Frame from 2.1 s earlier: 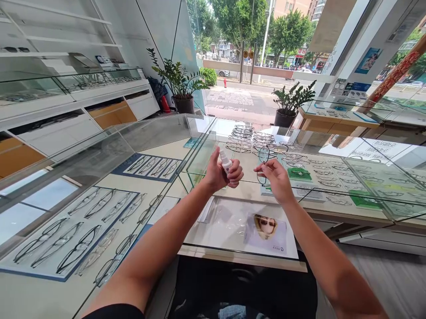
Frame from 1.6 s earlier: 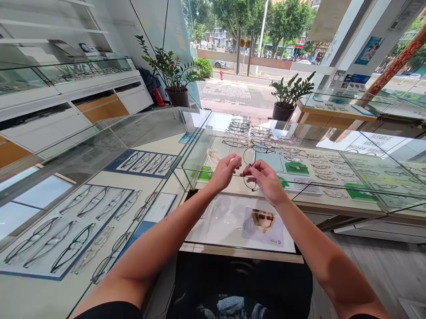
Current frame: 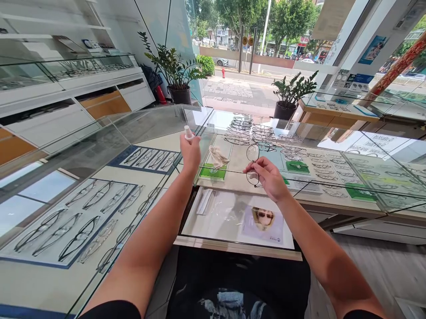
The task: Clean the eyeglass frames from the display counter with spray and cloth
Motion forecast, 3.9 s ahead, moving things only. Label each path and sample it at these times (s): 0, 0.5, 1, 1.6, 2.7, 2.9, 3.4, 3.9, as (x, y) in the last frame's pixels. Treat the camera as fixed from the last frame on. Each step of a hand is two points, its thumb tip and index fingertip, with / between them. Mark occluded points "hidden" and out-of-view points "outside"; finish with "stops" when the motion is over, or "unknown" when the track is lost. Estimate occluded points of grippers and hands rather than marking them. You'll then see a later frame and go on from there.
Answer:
small spray bottle: (190, 136) (161, 142) stops
beige cleaning cloth: (218, 157) (218, 157) (218, 157) (219, 157) (225, 158) (235, 165) (247, 166) (248, 166)
left hand: (196, 137)/(194, 137) (170, 146)/(161, 142) (180, 138)/(161, 127) (220, 163)/(214, 161) (225, 148)/(223, 146) (236, 153)/(238, 153) (242, 165)/(247, 162) (237, 165)/(248, 155)

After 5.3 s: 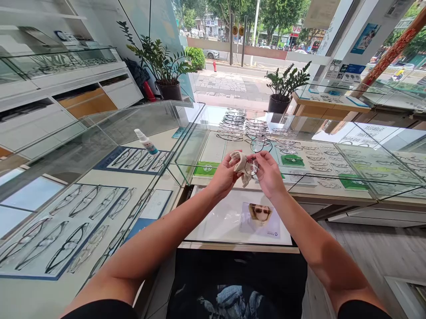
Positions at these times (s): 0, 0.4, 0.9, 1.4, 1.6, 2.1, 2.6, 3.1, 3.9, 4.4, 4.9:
beige cleaning cloth: (244, 167) (244, 166) (248, 167) (249, 170) (249, 171) (250, 173) (245, 172) (243, 172) (251, 176) (251, 174) (245, 173)
left hand: (248, 162)/(240, 154) (247, 163)/(242, 158) (254, 166)/(250, 159) (258, 169)/(255, 170) (258, 169)/(258, 165) (259, 174)/(258, 169) (257, 170)/(252, 172) (253, 164)/(250, 169) (254, 171)/(251, 177) (258, 178)/(257, 171) (254, 167)/(250, 172)
right hand: (256, 153)/(257, 158) (255, 154)/(256, 158) (255, 153)/(258, 158) (255, 154)/(255, 158) (255, 154)/(255, 159) (255, 155)/(255, 159) (251, 157)/(253, 162) (250, 157)/(251, 164) (255, 155)/(256, 162) (254, 157)/(256, 162) (250, 158)/(252, 163)

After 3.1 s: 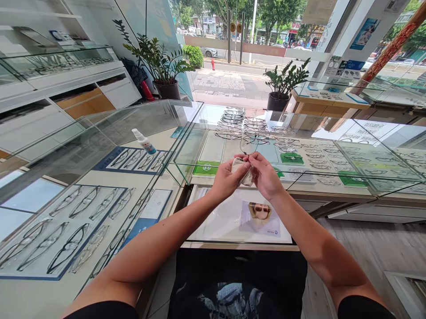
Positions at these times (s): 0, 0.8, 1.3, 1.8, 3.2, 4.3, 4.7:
left hand: (252, 163)/(249, 167) (253, 169)/(251, 176) (257, 176)/(256, 170) (253, 166)/(249, 170) (255, 171)/(252, 172) (255, 175)/(253, 172) (254, 167)/(249, 173)

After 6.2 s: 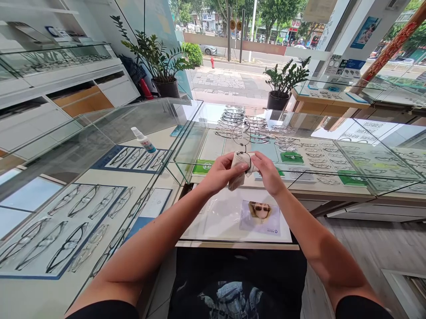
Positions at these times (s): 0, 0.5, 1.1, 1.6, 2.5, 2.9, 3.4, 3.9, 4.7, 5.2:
round thin-rimmed eyeglasses: (242, 148) (239, 146) (244, 151) (247, 154) (254, 155) (243, 160) (242, 161) stops
beige cleaning cloth: (239, 169) (238, 165) (242, 169) (246, 168) (226, 157) (233, 161) stops
left hand: (249, 165)/(247, 164) (250, 165)/(245, 164) (251, 167)/(247, 168) (255, 170)/(249, 172) (220, 136)/(226, 148) (232, 145)/(232, 157) (238, 151)/(238, 162) (240, 155)/(240, 161) (245, 165)/(241, 160) (246, 162)/(240, 159)
right hand: (249, 155)/(248, 164) (251, 154)/(250, 164) (255, 154)/(243, 155) (250, 156)/(245, 160) (258, 151)/(254, 155) (247, 160)/(243, 164) (245, 162)/(241, 167) (245, 161)/(243, 166) (244, 162)/(242, 167) (242, 163)/(240, 168)

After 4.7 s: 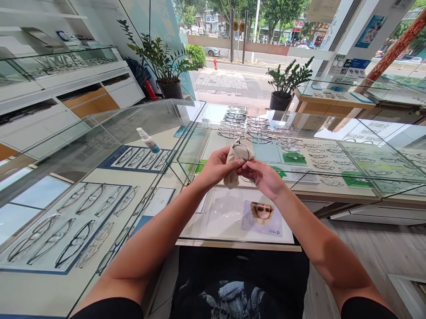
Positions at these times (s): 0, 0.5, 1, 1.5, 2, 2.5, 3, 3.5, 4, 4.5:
left hand: (247, 165)/(243, 160) (248, 162)/(243, 159) (245, 156)/(240, 159) (241, 150)/(235, 159) (250, 163)/(241, 155) (249, 157)/(238, 161) (243, 158)/(244, 158) (250, 157)/(239, 160) (240, 151)/(240, 161) (244, 149)/(240, 160)
right hand: (246, 162)/(244, 167) (244, 163)/(243, 168) (244, 163)/(242, 170) (241, 167)/(238, 173) (242, 165)/(241, 169) (240, 169)/(237, 172) (246, 164)/(245, 169) (239, 168)/(238, 172) (244, 165)/(244, 170) (239, 166)/(238, 172)

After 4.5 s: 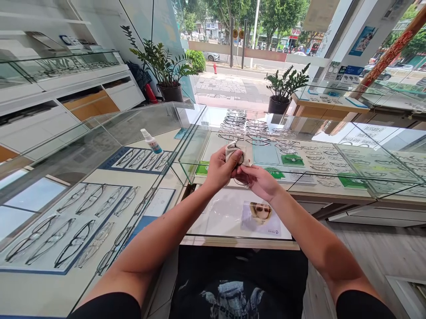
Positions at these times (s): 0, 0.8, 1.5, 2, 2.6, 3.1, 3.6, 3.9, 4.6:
round thin-rimmed eyeglasses: (240, 163) (247, 120) (266, 122) (272, 128) (260, 108) (254, 110) (255, 113) stops
beige cleaning cloth: (239, 155) hidden hidden hidden (213, 151) stops
right hand: (239, 165)/(238, 171) (250, 114)/(249, 125) (274, 121)/(270, 135) (272, 127)/(270, 141) (280, 138)/(302, 75) (271, 126)/(283, 94) (272, 125)/(279, 94) stops

